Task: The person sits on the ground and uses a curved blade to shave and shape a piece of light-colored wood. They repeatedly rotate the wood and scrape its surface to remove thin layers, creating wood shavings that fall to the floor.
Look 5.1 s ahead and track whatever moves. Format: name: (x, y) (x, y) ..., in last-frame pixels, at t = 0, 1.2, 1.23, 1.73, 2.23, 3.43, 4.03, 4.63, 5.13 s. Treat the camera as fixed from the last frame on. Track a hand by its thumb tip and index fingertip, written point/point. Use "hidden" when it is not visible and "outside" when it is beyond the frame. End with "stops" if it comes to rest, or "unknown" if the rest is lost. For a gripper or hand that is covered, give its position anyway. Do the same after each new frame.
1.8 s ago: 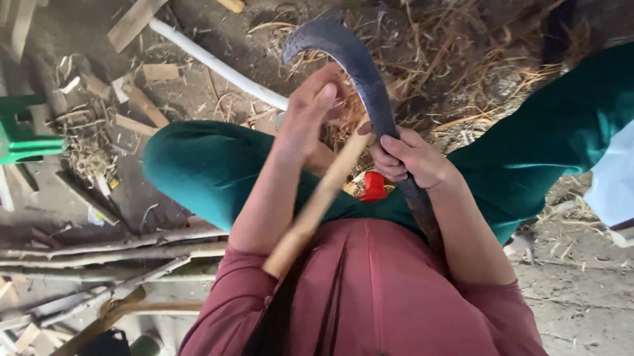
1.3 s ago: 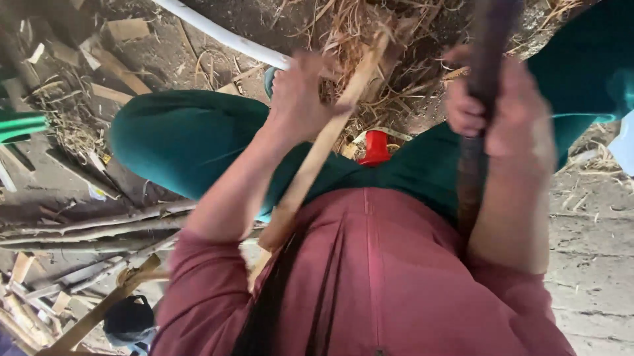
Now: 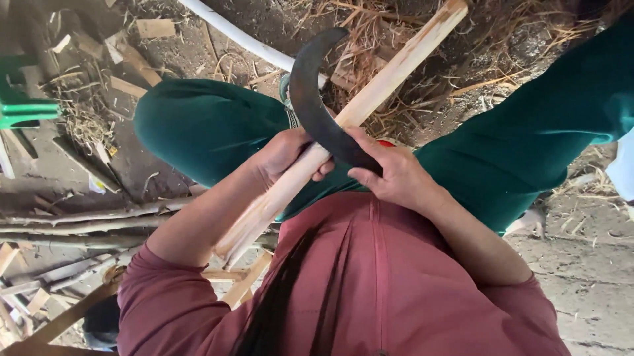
light-colored wooden stick: (342, 129) (324, 150) (324, 150) (303, 149) (294, 142) (289, 139) (297, 141) (309, 137) (314, 146)
curved blade with long handle: (357, 158) (388, 137) (385, 141) (405, 129) (491, 97) (441, 107) (333, 169) (365, 142) (359, 158)
left hand: (317, 131)/(335, 137) (304, 155)/(325, 141) (308, 161)/(327, 146) (309, 173)/(310, 153) (286, 170)/(294, 154) (289, 166)/(288, 140) (315, 168)/(299, 107) (315, 165)/(320, 145) (316, 166)/(319, 153)
right hand: (350, 177)/(349, 128) (395, 125)/(385, 89) (391, 132)/(383, 91) (404, 128)/(393, 120) (491, 87)/(475, 85) (450, 100)/(434, 108) (341, 164)/(328, 169) (378, 148)/(369, 135) (375, 150)/(358, 151)

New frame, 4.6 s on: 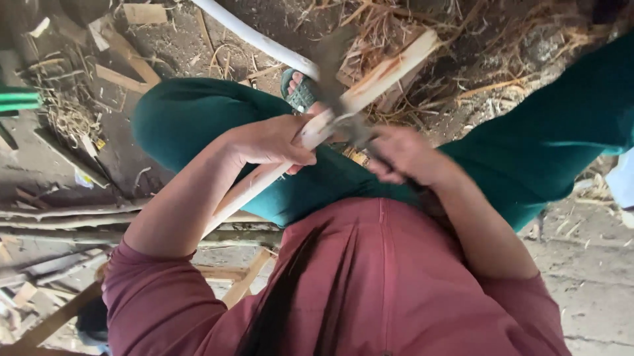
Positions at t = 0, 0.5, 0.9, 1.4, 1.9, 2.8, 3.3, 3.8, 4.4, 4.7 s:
light-colored wooden stick: (309, 136) (313, 145) (317, 143) (316, 143) (313, 144) (264, 115) (265, 117) (255, 121) (257, 117) (258, 110)
curved blade with long handle: (365, 141) (358, 158) (379, 141) (350, 168) (357, 149) (398, 117) (357, 144) (384, 117) (369, 131) (350, 141)
left hand: (316, 166)/(320, 145) (315, 166)/(319, 152) (321, 171)/(325, 153) (324, 163)/(329, 136) (330, 165)/(327, 143) (298, 135)/(296, 105) (293, 132)/(296, 106) (288, 130)/(289, 104) (294, 123)/(292, 107) (287, 119)/(290, 102)
right hand: (378, 148)/(369, 135) (375, 150)/(358, 151) (403, 162)/(382, 138) (365, 160)/(350, 163) (377, 150)/(367, 149) (395, 116)/(384, 123) (371, 136)/(363, 134) (397, 139)/(394, 125) (372, 130)/(364, 131) (366, 137)/(358, 142)

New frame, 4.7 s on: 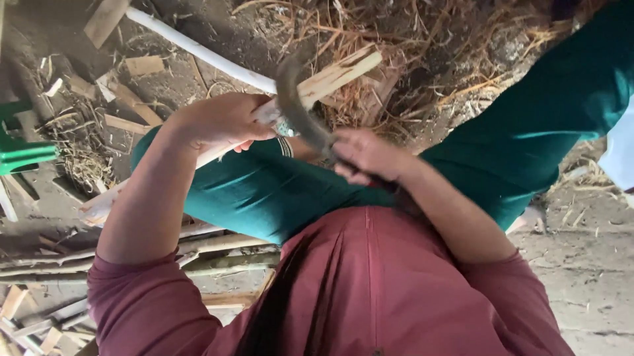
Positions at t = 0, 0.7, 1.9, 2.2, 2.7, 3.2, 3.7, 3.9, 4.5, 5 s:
light-colored wooden stick: (243, 131) (234, 138) (253, 144) (253, 145) (253, 145) (247, 146) (261, 152) stops
curved blade with long handle: (331, 149) (465, 98) (342, 140) (381, 118) (367, 129) (414, 104) (355, 135) (437, 109) (402, 111) (335, 161)
left hand: (269, 136)/(272, 120) (271, 140)/(266, 118) (279, 144)/(279, 116) (279, 145)/(280, 119) (281, 145)/(283, 118) (276, 140)/(279, 115) (283, 159)/(280, 142) (281, 168)/(280, 142) (282, 166)/(278, 135) (284, 164)/(280, 139)
right hand: (345, 144)/(339, 150) (467, 76)/(461, 85) (353, 131)/(346, 142) (382, 108)/(370, 101) (366, 121)/(355, 122) (418, 94)/(407, 96) (366, 131)/(355, 133) (434, 92)/(418, 89) (412, 94)/(397, 90) (347, 152)/(330, 148)

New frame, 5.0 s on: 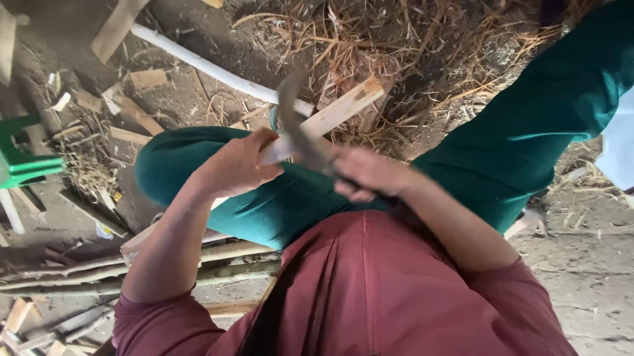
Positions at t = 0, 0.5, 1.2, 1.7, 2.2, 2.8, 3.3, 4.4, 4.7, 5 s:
light-colored wooden stick: (260, 161) (256, 162) (257, 166) (255, 169) (259, 164) (265, 165) (261, 169) (246, 152) (222, 169) (227, 167)
curved blade with long handle: (332, 168) (348, 149) (376, 129) (422, 114) (387, 123) (347, 155) (376, 132) (365, 141) (407, 102) (363, 125)
left hand: (280, 174)/(276, 148) (276, 174)/(277, 145) (274, 179)/(279, 158) (276, 170)/(276, 151) (278, 167)/(278, 140) (284, 171)/(281, 136) (288, 173)/(282, 140) (321, 144)/(301, 115) (302, 153)/(294, 120) (296, 150)/(302, 125)
right hand: (343, 159)/(326, 155) (354, 143)/(349, 149) (380, 123)/(366, 114) (423, 103)/(418, 128) (386, 122)/(378, 119) (357, 153)/(340, 152) (384, 124)/(374, 127) (373, 140)/(367, 93) (404, 97)/(400, 56) (358, 130)/(375, 63)

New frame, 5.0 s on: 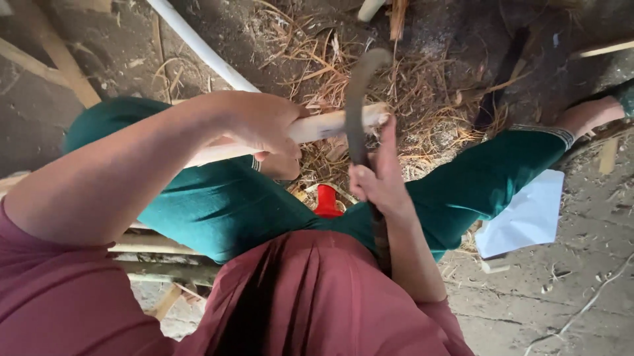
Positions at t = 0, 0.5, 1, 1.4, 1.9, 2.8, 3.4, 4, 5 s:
light-colored wooden stick: (208, 151) (212, 153) (208, 154) (209, 149) (210, 149) (190, 0) (348, 116) (336, 119) (373, 107)
curved blade with long handle: (362, 163) (370, 162) (384, 148) (345, 169) (378, 159) (417, 183) (364, 153) (313, 148) (343, 139)
left hand: (297, 163)/(302, 139) (292, 152)/(293, 132) (292, 162)/(303, 135) (295, 158)/(297, 140) (290, 150)/(308, 128) (287, 34)/(275, 2) (322, 68)/(321, 82) (268, 76)/(270, 76) (314, 83)/(312, 87)
right hand: (357, 166)/(391, 114) (366, 165)/(395, 113) (377, 146)/(395, 106) (336, 163)/(375, 114) (369, 168)/(403, 117) (409, 158)/(413, 138) (349, 166)/(348, 122) (313, 173)/(311, 134) (353, 165)/(357, 154)

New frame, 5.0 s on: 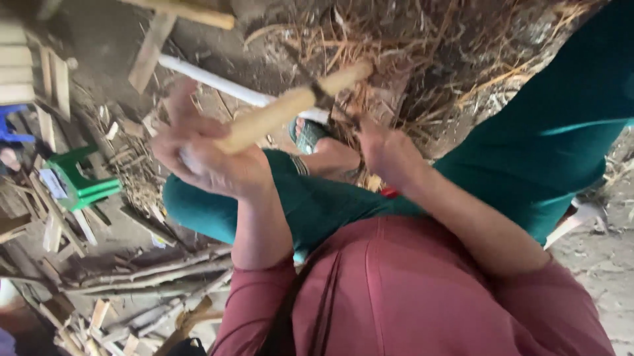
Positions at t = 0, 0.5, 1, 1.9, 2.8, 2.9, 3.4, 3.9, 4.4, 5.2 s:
light-colored wooden stick: (272, 114) (272, 100) (275, 95) (280, 108) (278, 101) (276, 105) (271, 107) (281, 108) (272, 103) (282, 101)
curved blade with long handle: (347, 119) (352, 113) (349, 115) (341, 125) (318, 172) (343, 129) (350, 120) (377, 110) (333, 139) (363, 113)
left hand: (191, 139)/(196, 141) (169, 128)/(183, 112) (171, 102)/(189, 102) (191, 145)/(196, 128) (185, 152)/(186, 120) (187, 145)/(188, 118) (199, 114)/(203, 110) (186, 142)/(200, 125) (183, 129)/(200, 114) (193, 122)/(207, 117)
right hand: (371, 137)/(370, 124) (367, 127)/(367, 111) (351, 137)/(361, 106) (358, 143)/(349, 124) (345, 184)/(337, 163) (359, 158)/(345, 131) (370, 136)/(364, 127) (366, 128)/(372, 119) (355, 149)/(343, 120) (368, 138)/(369, 134)

